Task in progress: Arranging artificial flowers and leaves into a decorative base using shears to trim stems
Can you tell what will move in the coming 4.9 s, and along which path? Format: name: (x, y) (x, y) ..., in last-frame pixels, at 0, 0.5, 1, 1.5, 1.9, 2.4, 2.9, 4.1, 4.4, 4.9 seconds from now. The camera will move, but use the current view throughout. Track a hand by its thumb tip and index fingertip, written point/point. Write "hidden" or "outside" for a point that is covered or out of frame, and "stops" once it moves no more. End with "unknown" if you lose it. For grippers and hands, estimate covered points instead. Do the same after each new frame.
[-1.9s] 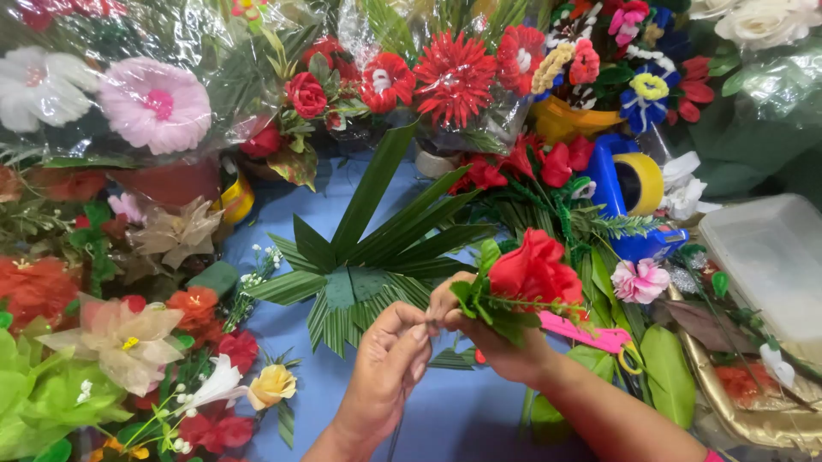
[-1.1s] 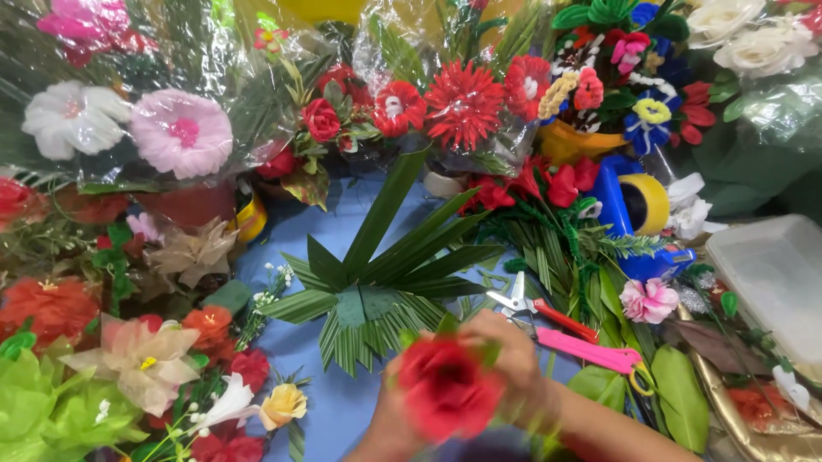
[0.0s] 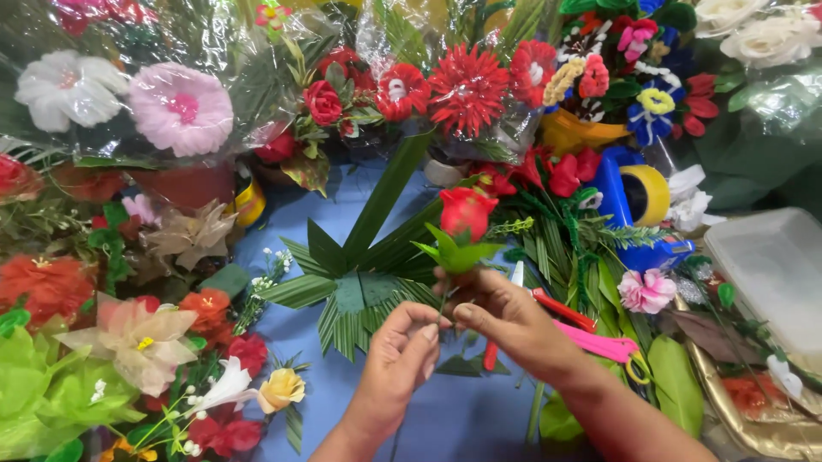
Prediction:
red artificial rose with leaves: (464, 225) (487, 234) (507, 250) (520, 252) (517, 257) (507, 280) (493, 321) (477, 324) stops
red-handled pruning shears: (527, 294) (527, 294) (520, 303) (509, 304) (524, 315) (591, 358) (652, 355) (517, 387) (495, 376) (558, 329)
thin green wire stem: (397, 430) (396, 433) (405, 429) (405, 427) (402, 430) (399, 433) (417, 438) (434, 444) (434, 442) (432, 433)
left hand: (434, 328)/(438, 324) (429, 334)/(439, 333) (437, 333)/(448, 332) (435, 338)/(446, 335) (432, 336)/(445, 335) (432, 339)/(443, 336) (448, 357)/(458, 358) (469, 364)/(475, 367) (465, 360)/(476, 363) (453, 350)/(461, 359)
right hand: (461, 309)/(442, 278) (539, 337)/(551, 296) (480, 339)/(536, 280) (475, 343)/(522, 300) (525, 339)/(531, 295) (598, 380)/(571, 331) (648, 375)/(624, 324) (519, 413)/(494, 391) (497, 400)/(496, 398) (549, 352)/(530, 316)

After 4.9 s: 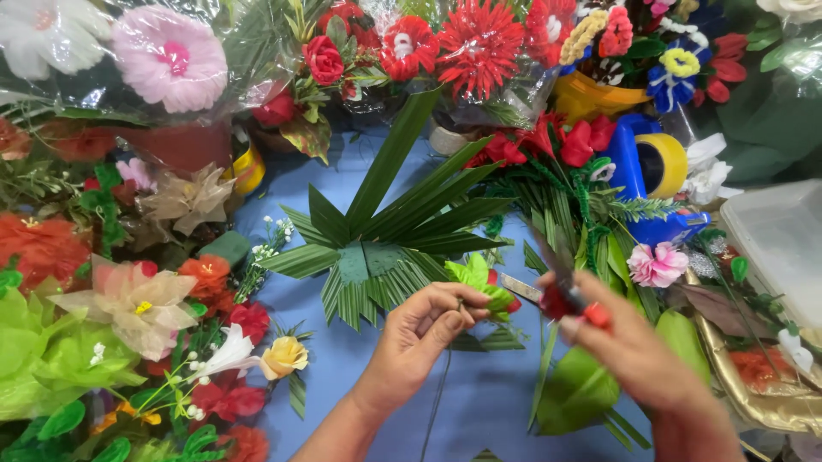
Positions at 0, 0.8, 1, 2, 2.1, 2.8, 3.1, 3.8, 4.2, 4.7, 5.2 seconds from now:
red artificial rose with leaves: (485, 289) (503, 294) (503, 294) (498, 290) (500, 289) (498, 285) (500, 283) (528, 270) (684, 236) (688, 240) (677, 241)
red-handled pruning shears: (570, 295) (542, 250) (543, 259) (554, 267) (553, 270) (548, 275) (545, 273) (552, 278) stops
pink utility knife: (527, 291) (527, 291) (527, 291) (527, 291) (527, 291) (566, 308) (566, 304) (557, 313) stops
thin green wire stem: (438, 398) (428, 392) (428, 389) (425, 384) (425, 383) (425, 379) (425, 379) (455, 403) (473, 398) (502, 388) hidden
left hand: (460, 316)/(468, 325) (438, 325)/(442, 337) (439, 325)/(443, 337) (432, 326)/(438, 338) (430, 325)/(436, 338) (427, 320)/(432, 334) (425, 322)/(432, 335) (489, 346)/(487, 359) (511, 325)/(521, 327) (557, 254)/(565, 257) (600, 275)/(593, 229)
right hand: (557, 321)/(538, 286) (521, 272)/(549, 224) (522, 278)/(554, 239) (547, 270)/(566, 265) (570, 283)/(585, 284) (564, 331)/(575, 304) (553, 318)/(569, 292) (511, 310)/(501, 287) (620, 250)/(635, 239) (634, 245)/(649, 241) (620, 247)/(633, 239)

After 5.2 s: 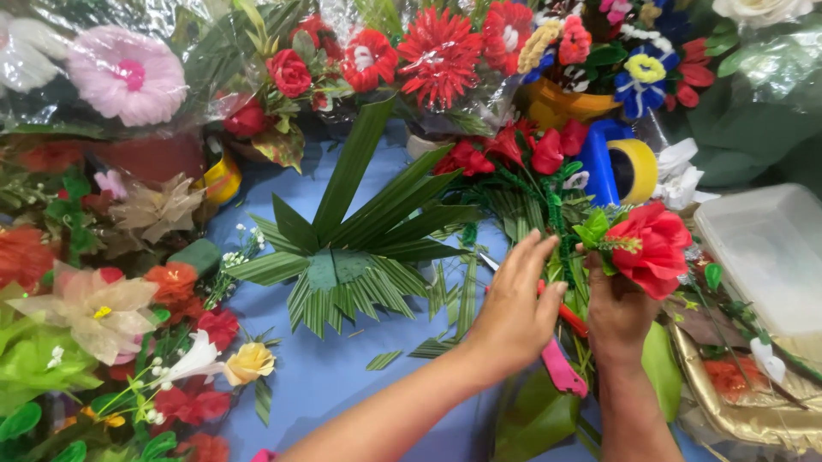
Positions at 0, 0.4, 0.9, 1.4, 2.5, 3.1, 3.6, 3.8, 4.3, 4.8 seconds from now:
red artificial rose with leaves: (643, 248) (584, 273) (426, 247) (364, 252) (297, 269) (289, 260) stops
left hand: (556, 283)/(552, 236) (452, 315)/(453, 278) (312, 276)/(311, 253) (310, 282)/(305, 246) (258, 274)/(281, 245) (259, 261)/(271, 247) (260, 261)/(269, 248) (261, 259)/(270, 245) (266, 259)/(275, 248) (270, 257)/(277, 249)
right hand: (588, 254)/(602, 246) (539, 289)/(558, 259) (407, 279)/(417, 256) (351, 272)/(353, 235) (325, 276)/(314, 252) (312, 273)/(307, 253) (315, 272)/(308, 250) (321, 269)/(314, 251) (321, 271)/(320, 262) (325, 277)/(314, 249)

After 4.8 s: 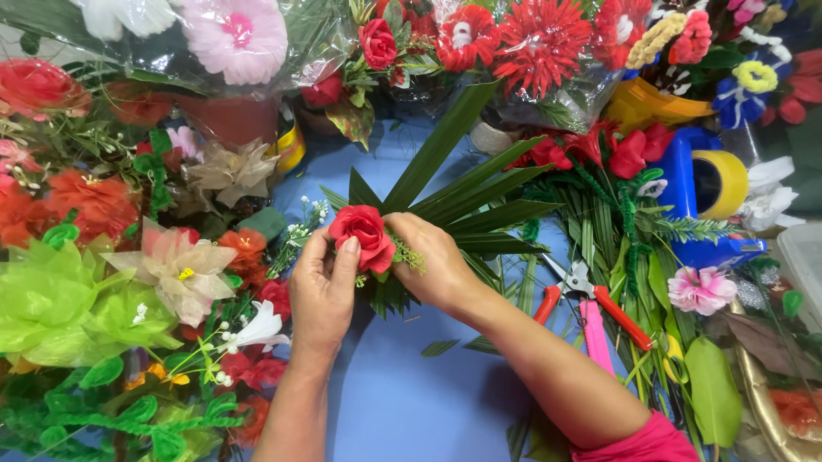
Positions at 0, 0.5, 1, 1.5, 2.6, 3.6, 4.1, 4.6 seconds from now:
red artificial rose with leaves: (362, 239) (360, 240) (368, 237) (369, 236) (370, 236) (382, 238) (373, 235) (372, 239)
left hand: (351, 236)/(354, 228) (350, 236)/(348, 227) (359, 237)/(350, 219) (366, 241)/(345, 213) (378, 245)/(366, 236) (375, 236)/(373, 223) (366, 241)/(374, 235) (356, 245)/(360, 230)
right hand: (389, 261)/(383, 231) (371, 284)/(375, 220) (374, 273)/(371, 213) (375, 272)/(375, 204) (381, 234)/(380, 227) (399, 229)/(392, 209) (386, 229)/(381, 216) (421, 242)/(396, 214)

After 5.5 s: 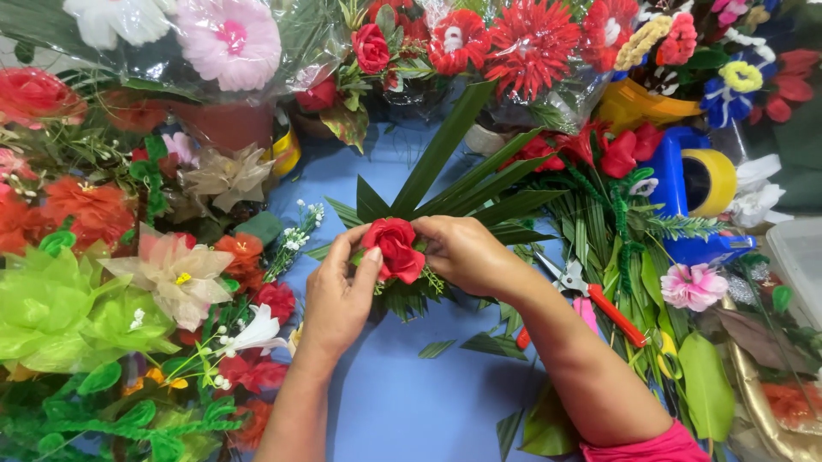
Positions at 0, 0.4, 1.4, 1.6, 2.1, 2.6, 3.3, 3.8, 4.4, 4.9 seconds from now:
left hand: (376, 251)/(370, 228) (366, 249)/(373, 232) (371, 250)/(375, 237) (374, 250)/(375, 237) (365, 246)/(365, 233) (371, 247)/(370, 234) (361, 246)/(366, 232) (355, 246)/(361, 233) (335, 263)/(338, 268) (357, 285)/(366, 275)
right hand: (424, 259)/(411, 247) (414, 256)/(404, 247) (413, 258)/(409, 255) (408, 259)/(407, 258) (404, 262)/(400, 255) (393, 249)/(386, 232) (399, 254)/(381, 230) (394, 248)/(382, 231) (390, 244)/(376, 234) (384, 239)/(378, 232)

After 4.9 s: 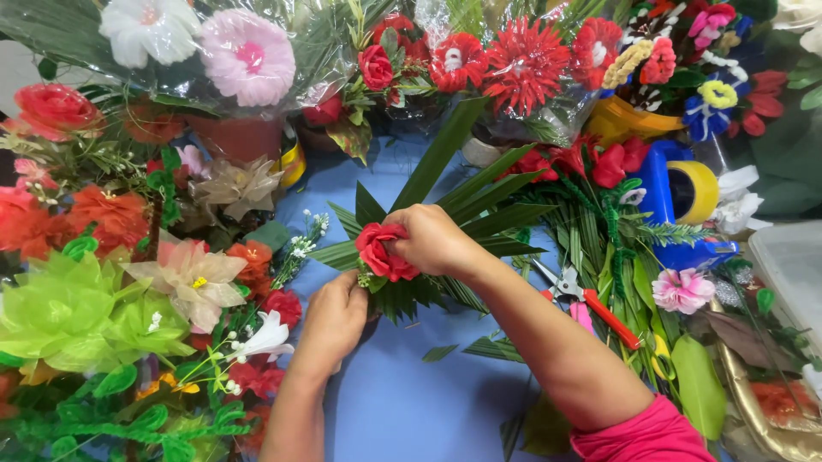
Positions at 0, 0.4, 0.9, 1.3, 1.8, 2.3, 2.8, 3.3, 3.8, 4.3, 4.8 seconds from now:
left hand: (362, 289)/(370, 280) (362, 287)/(370, 275) (357, 264)/(342, 262) (352, 261)/(350, 253) (367, 259)/(353, 245) (362, 258)/(361, 226) (366, 264)/(365, 256) (349, 264)/(358, 248) (365, 264)/(335, 228) (351, 253)/(352, 231) (349, 253)/(352, 229)
right hand: (387, 245)/(381, 238) (389, 245)/(382, 244) (391, 243)/(383, 224) (401, 263)/(383, 231) (392, 262)/(385, 225) (391, 247)/(386, 225) (389, 248)/(384, 245) (387, 273)/(371, 261) (422, 254)/(406, 228) (414, 267)/(399, 245) (415, 264)/(396, 245)

